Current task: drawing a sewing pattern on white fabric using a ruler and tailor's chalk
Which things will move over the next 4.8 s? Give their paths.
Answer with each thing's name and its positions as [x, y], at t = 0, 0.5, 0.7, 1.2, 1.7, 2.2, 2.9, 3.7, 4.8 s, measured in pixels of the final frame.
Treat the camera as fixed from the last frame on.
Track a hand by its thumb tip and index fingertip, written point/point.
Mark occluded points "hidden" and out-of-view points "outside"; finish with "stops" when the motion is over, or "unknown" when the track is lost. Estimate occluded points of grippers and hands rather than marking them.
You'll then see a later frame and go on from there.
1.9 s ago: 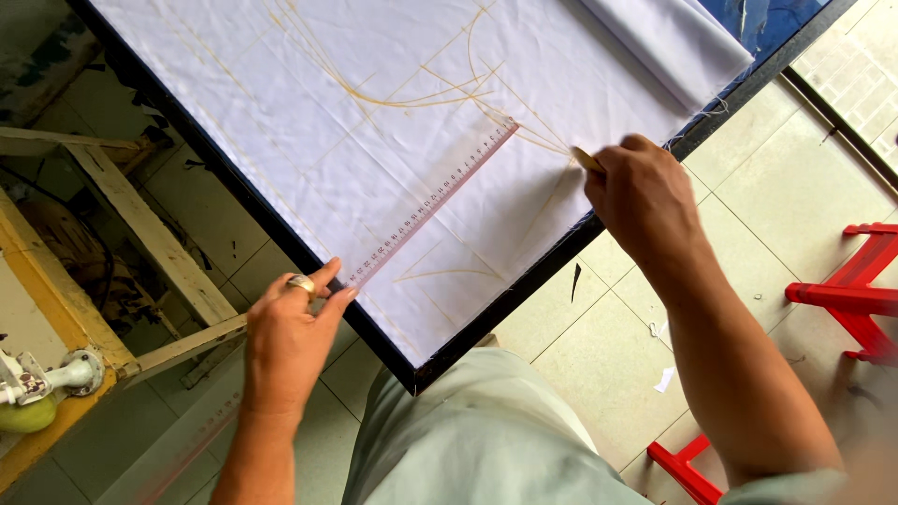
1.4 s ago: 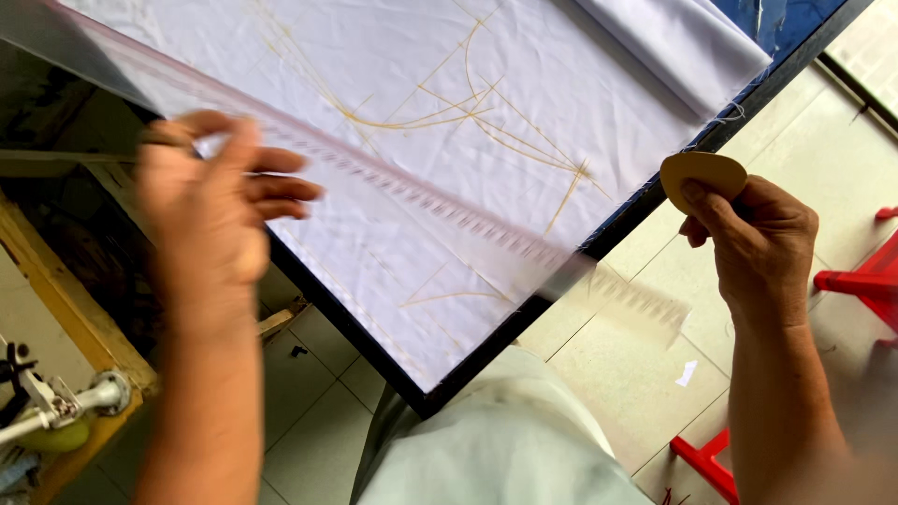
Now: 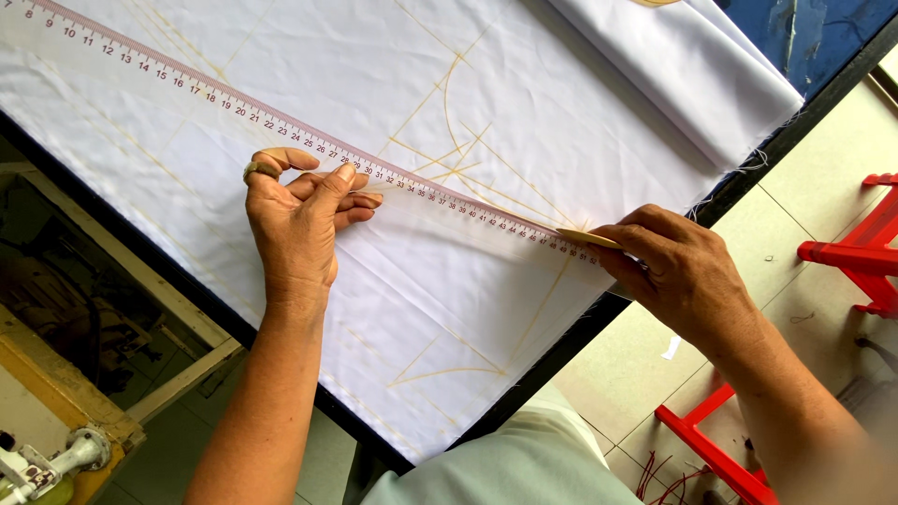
long clear ruler with pink edge: [368, 180] [362, 180] [362, 181] [360, 180] [362, 169] [361, 162] [364, 197] [356, 192] [361, 163]
yellow tailor's chalk: [589, 238] [607, 231] [598, 235] [556, 226] [530, 214] [516, 210] [679, 160] [610, 230] [540, 209]
left hand: [346, 167]/[305, 164] [342, 170]/[300, 169] [342, 172]/[301, 171] [341, 168]/[303, 168] [343, 158]/[304, 156] [345, 149]/[307, 147] [348, 185]/[313, 180] [342, 185]/[308, 187] [342, 149]/[304, 147]
right hand: [601, 250]/[596, 233] [604, 245]/[599, 229] [605, 247]/[600, 230] [568, 237]/[564, 228] [534, 224]/[534, 217] [510, 214]/[511, 210] [653, 171]/[657, 159] [611, 238]/[603, 223] [532, 212]/[540, 207]

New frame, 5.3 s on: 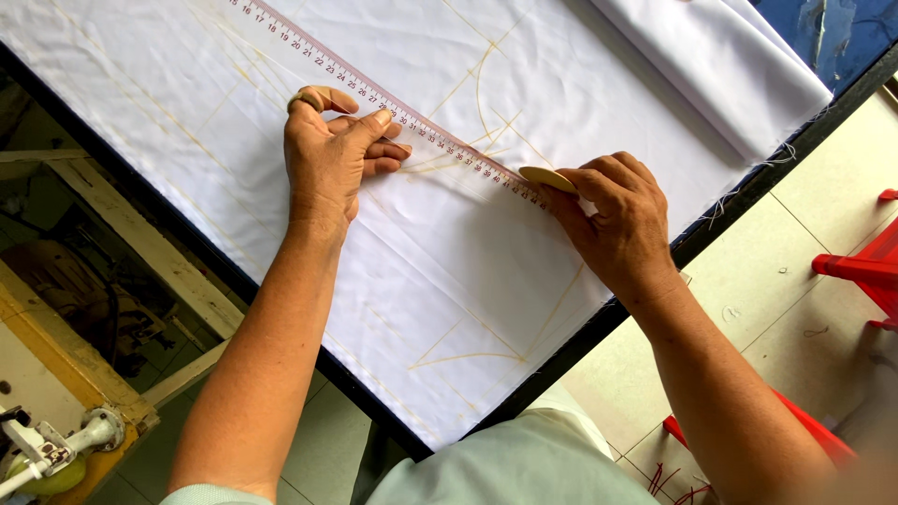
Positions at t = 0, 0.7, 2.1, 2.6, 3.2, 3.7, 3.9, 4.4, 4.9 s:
long clear ruler with pink edge: [394, 123] [402, 109] [419, 424] [410, 456] [270, 178] [347, 100] [352, 95] [354, 86] [323, 216]
yellow tailor's chalk: [549, 180] [509, 152] [879, 295] [723, 331] [549, 372] [583, 375] [656, 297] [646, 233] [600, 373]
left hand: [382, 110]/[346, 108] [389, 93]/[355, 86] [438, 423]/[435, 415] [388, 463]/[391, 454] [285, 175]/[250, 170] [396, 106]/[359, 91] [401, 107]/[361, 91] [401, 98]/[358, 81] [348, 219]/[316, 210]
right hand: [535, 183]/[532, 171] [494, 155]/[515, 163] [892, 308]/[852, 282] [824, 318]/[813, 317] [542, 377]/[536, 373] [586, 370]/[573, 371] [642, 291]/[628, 305] [630, 239]/[633, 269] [591, 369]/[576, 397]

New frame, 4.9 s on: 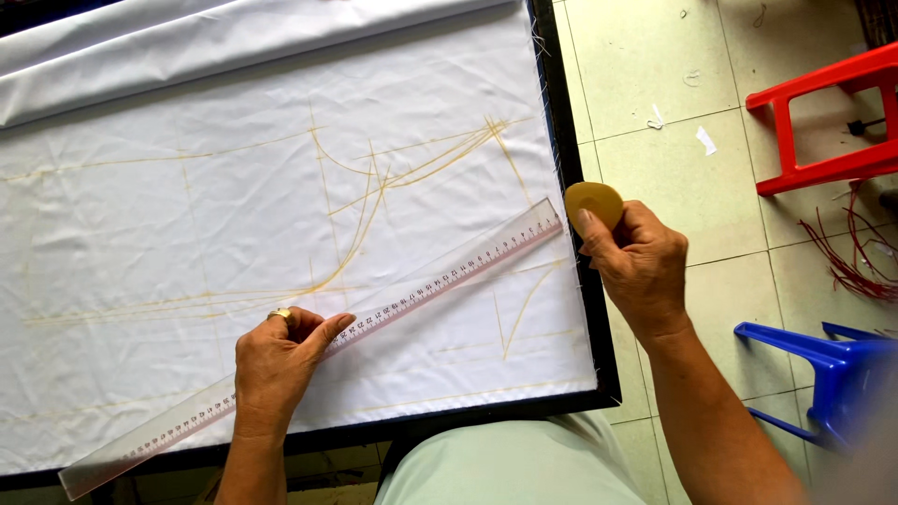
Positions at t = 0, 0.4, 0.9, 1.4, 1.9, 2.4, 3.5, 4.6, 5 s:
long clear ruler with pink edge: [334, 334] [307, 287] [286, 280] [295, 316] [321, 357] [301, 347] [490, 151] [484, 136] [489, 141]
yellow tailor's chalk: [592, 208] [579, 170] [545, 146] [601, 223] [585, 238] [586, 266] [567, 243] [509, 113] [530, 152]
left hand: [349, 318]/[328, 336] [320, 265]/[295, 284] [316, 252]/[286, 268] [319, 294]/[290, 311] [349, 330]/[323, 347] [317, 318]/[293, 332] [499, 133]/[471, 127] [494, 127]/[471, 120] [493, 128]/[472, 121]
right hand: [583, 213]/[600, 239] [570, 176]/[579, 194] [541, 155]/[561, 173] [589, 228]/[607, 250] [583, 245]/[595, 264] [584, 274]/[605, 291] [557, 251]/[575, 267] [500, 119]/[525, 137] [512, 169]/[554, 179]

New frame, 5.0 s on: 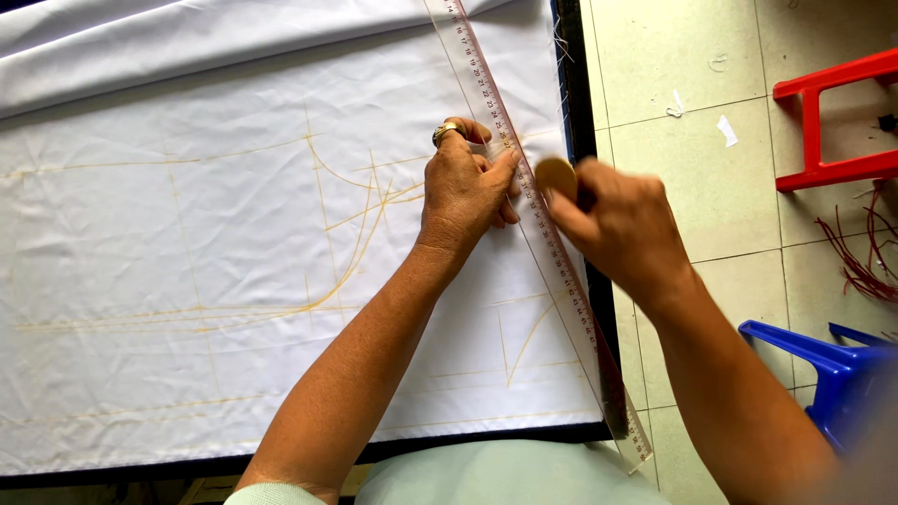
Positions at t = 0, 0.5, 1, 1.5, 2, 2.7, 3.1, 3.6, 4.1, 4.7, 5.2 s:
long clear ruler with pink edge: [511, 166] [533, 231] [553, 248] [550, 254] [520, 285] [235, 451] [256, 443] [182, 361] [94, 269] [100, 252] [80, 248]
yellow tailor's chalk: [556, 180] [625, 264] [591, 229] [583, 230] [672, 360] [429, 436] [419, 395] [326, 357] [399, 274] [376, 174] [373, 176]
left hand: [517, 152]/[493, 142] [541, 213]/[514, 196] [558, 230]/[530, 214] [558, 238]/[529, 222] [508, 270]/[481, 257] [213, 456]/[208, 454] [222, 455]/[211, 451] [150, 360]/[140, 358] [69, 268]/[54, 266] [91, 251]/[74, 256] [72, 246]/[50, 253]
right hand: [535, 198]/[580, 210] [613, 271]/[636, 304] [585, 240]/[603, 262] [578, 244]/[601, 263] [644, 370]/[651, 354] [432, 451]/[442, 449] [421, 414]/[436, 410] [320, 375]/[327, 366] [380, 291]/[394, 266] [385, 178]/[378, 163] [384, 181]/[376, 169]

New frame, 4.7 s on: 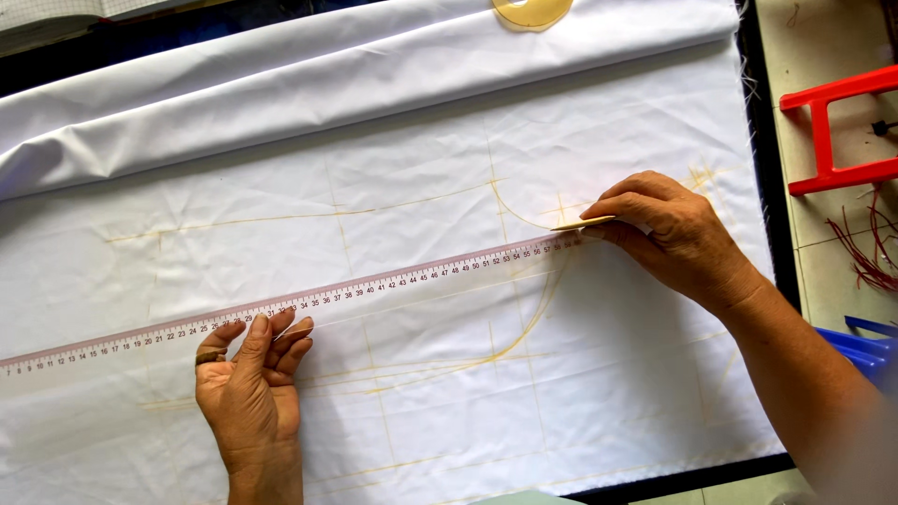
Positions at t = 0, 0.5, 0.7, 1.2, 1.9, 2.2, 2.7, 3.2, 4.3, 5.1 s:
long clear ruler with pink edge: [267, 320] [256, 319] [249, 315] [251, 282] [246, 200] [255, 155] [280, 82] [317, 23] outside [72, 502]
yellow tailor's chalk: [584, 223] [581, 226] [574, 230] [564, 232] [547, 230] [542, 228] [526, 216] [519, 213] [661, 36] outside
left hand: [261, 320]/[239, 326] [253, 318]/[226, 327] [251, 310]/[220, 322] [245, 279]/[215, 288] [241, 192]/[209, 195] [253, 149]/[217, 146] [283, 77]/[246, 70] [324, 20]/[288, 4] outside outside/[73, 489]
right hand: [595, 228]/[587, 213] [595, 230]/[585, 218] [588, 232]/[580, 220] [573, 234]/[568, 223] [550, 234]/[551, 223] [542, 233]/[545, 222] [525, 223]/[532, 215] [510, 220]/[522, 222] [619, 66]/[634, 92] [869, 146]/[842, 138]

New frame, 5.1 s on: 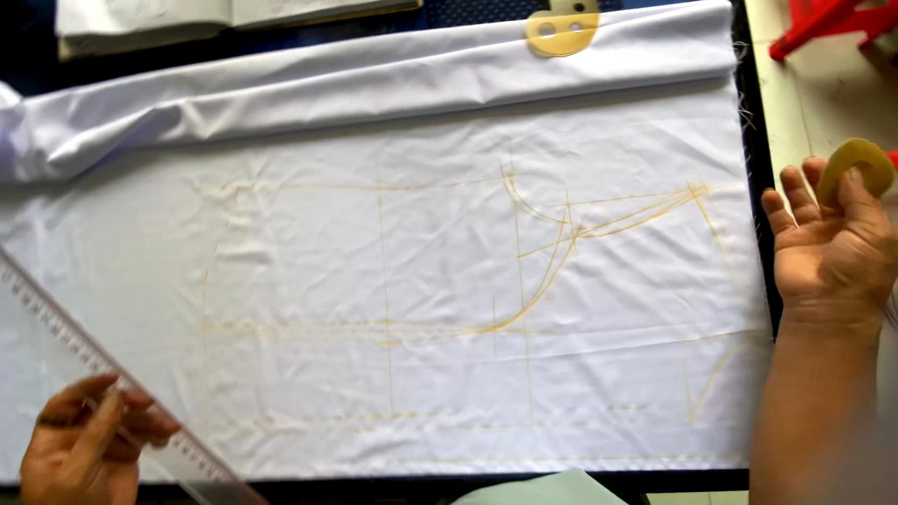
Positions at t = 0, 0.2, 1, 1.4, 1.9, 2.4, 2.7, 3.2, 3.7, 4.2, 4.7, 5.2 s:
long clear ruler with pink edge: [119, 386] [134, 395] [261, 258] [256, 242] [244, 229] [238, 210] [233, 201] [228, 192] [203, 181] [197, 185] [176, 199] [57, 488]
yellow tailor's chalk: [856, 171] [668, 175] [541, 150] [498, 143] [498, 148] [474, 154] [451, 155] [397, 159] [365, 160] [295, 160] [194, 122] [706, 102]
left hand: [115, 392]/[122, 376] [125, 392]/[136, 382] [233, 258]/[219, 269] [234, 239]/[221, 253] [219, 222]/[202, 236] [210, 203]/[190, 220] [205, 191]/[185, 206] [195, 180]/[177, 195] [175, 171]/[159, 184] [171, 175]/[153, 189] [147, 199]/[134, 210] [39, 481]/[52, 475]
right hand: [823, 168]/[804, 162] [684, 184]/[669, 168] [542, 156]/[537, 140] [498, 148]/[497, 140] [507, 146]/[497, 143] [480, 153]/[474, 149] [457, 157]/[453, 154] [402, 162]/[400, 156] [373, 165]/[357, 157] [295, 166]/[300, 161] [212, 132]/[223, 127] [701, 109]/[681, 115]

